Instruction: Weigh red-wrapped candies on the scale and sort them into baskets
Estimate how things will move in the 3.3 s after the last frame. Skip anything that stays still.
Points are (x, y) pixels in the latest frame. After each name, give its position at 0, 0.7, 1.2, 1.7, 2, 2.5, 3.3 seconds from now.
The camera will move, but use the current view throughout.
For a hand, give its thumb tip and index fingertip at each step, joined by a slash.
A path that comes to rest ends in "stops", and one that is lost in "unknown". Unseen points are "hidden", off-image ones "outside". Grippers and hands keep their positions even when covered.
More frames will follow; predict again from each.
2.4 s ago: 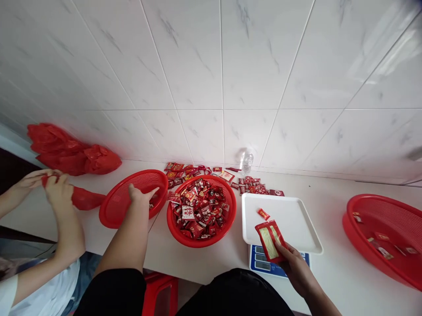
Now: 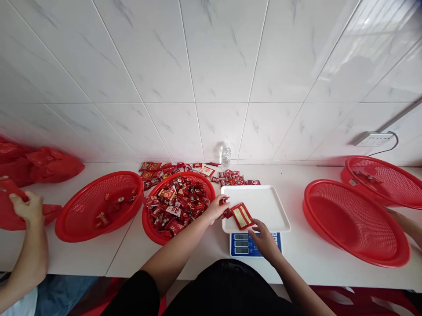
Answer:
handful of red-wrapped candies: (225, 207) (238, 207) (239, 205) (235, 205) stops
left hand: (231, 203)/(228, 197) (231, 218)/(234, 208) (231, 211)/(233, 207) (201, 214)/(202, 208) unknown
right hand: (250, 228)/(250, 219) (245, 228)/(243, 216) (248, 228)/(243, 218) (250, 224)/(246, 221) (248, 230)/(244, 226) (249, 232)/(245, 229) (248, 226)/(247, 214)

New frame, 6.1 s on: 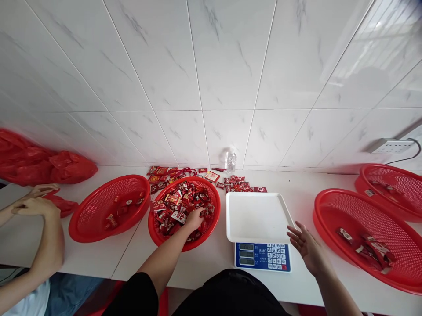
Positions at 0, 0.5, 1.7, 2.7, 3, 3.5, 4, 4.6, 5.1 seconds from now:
large handful of red-wrapped candies: hidden (220, 207) (244, 217) stops
left hand: (205, 216)/(206, 210) (226, 206)/(224, 200) (208, 216)/(207, 208) unknown
right hand: (302, 226)/(296, 222) (287, 224)/(281, 221) (259, 227)/(257, 223) (258, 235)/(255, 231) (262, 238)/(259, 235) (261, 238)/(258, 233) (257, 235)/(253, 231) (264, 232)/(259, 229) (250, 209)/(248, 199)

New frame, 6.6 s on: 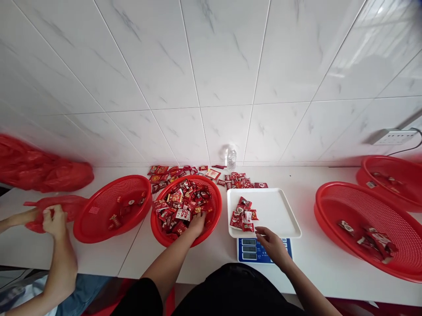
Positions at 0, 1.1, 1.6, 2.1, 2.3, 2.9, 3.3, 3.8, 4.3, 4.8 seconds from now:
large handful of red-wrapped candies: (243, 216) (243, 214) (240, 211) (240, 210) (248, 207) (261, 222) (259, 232) (268, 240) (255, 249) (261, 252)
small red-wrapped candy: hidden hidden hidden hidden (243, 203) (243, 203) (243, 203) (245, 204) (244, 231) hidden
left hand: (209, 222)/(208, 215) (207, 214)/(207, 213) (218, 232)/(216, 222) (218, 232)/(215, 224) (217, 231)/(215, 222) (246, 228)/(248, 218) (246, 214)/(249, 216) (242, 208)/(248, 205) (247, 236)/(250, 230) (210, 229)/(209, 215)
right hand: (258, 234)/(255, 229) (243, 230)/(243, 215) (232, 220)/(235, 206) (237, 214)/(236, 209) (245, 201)/(245, 203) (258, 207)/(255, 214) (256, 218)/(250, 219) (265, 227)/(259, 229) (250, 236)/(246, 237) (258, 234)/(257, 240)

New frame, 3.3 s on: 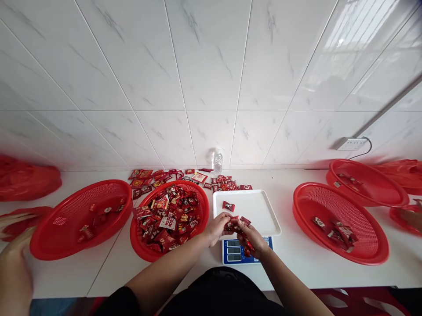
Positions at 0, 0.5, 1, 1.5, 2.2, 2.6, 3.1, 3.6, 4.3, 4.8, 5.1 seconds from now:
large handful of red-wrapped candies: (242, 233) (250, 241) (238, 251) (243, 253) (246, 254) (252, 254) (248, 253) (249, 254) (251, 252) (256, 251) (256, 250)
small red-wrapped candy: (228, 206) (230, 207) (227, 234) hidden hidden hidden hidden hidden hidden hidden hidden
handful of red-wrapped candies: hidden hidden hidden hidden (205, 206) (231, 216) stops
left hand: (230, 217)/(233, 219) (227, 211)/(233, 209) (231, 239)/(234, 233) (195, 235)/(194, 221) (210, 209)/(209, 204) (216, 207)/(216, 203) (196, 231)/(199, 219) unknown
right hand: (239, 220)/(234, 222) (248, 228)/(242, 231) (233, 238)/(229, 240) (241, 236)/(241, 243) (244, 236)/(244, 245) (250, 237)/(252, 248) (246, 236)/(247, 244) (247, 238)/(247, 245) (250, 236)/(250, 243) (254, 236)/(254, 241) (254, 234)/(253, 238)

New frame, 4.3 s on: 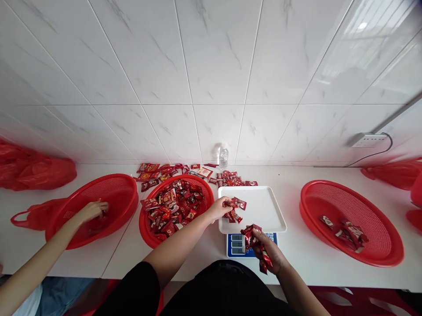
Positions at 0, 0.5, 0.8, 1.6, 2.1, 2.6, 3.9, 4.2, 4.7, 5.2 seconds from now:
large handful of red-wrapped candies: (256, 245) (260, 245) (260, 245) (259, 246) (258, 243) (254, 236) (232, 232) (222, 228) (117, 200) (101, 211)
left hand: (234, 208)/(233, 201) (236, 211)/(235, 196) (241, 217)/(237, 197) (231, 203)/(231, 207) (235, 210)/(234, 214) (232, 209)/(230, 207) (230, 213)/(241, 220) (213, 215)/(225, 217) (106, 193)/(112, 185) (81, 203)/(86, 202)
right hand: (255, 230)/(255, 236) (259, 230)/(258, 235) (259, 229)/(257, 232) (259, 230)/(257, 234) (257, 227)/(258, 236) (253, 220)/(253, 230) (229, 220)/(226, 208) (242, 208)/(236, 204) (251, 224)/(247, 223) (240, 226)/(237, 225)

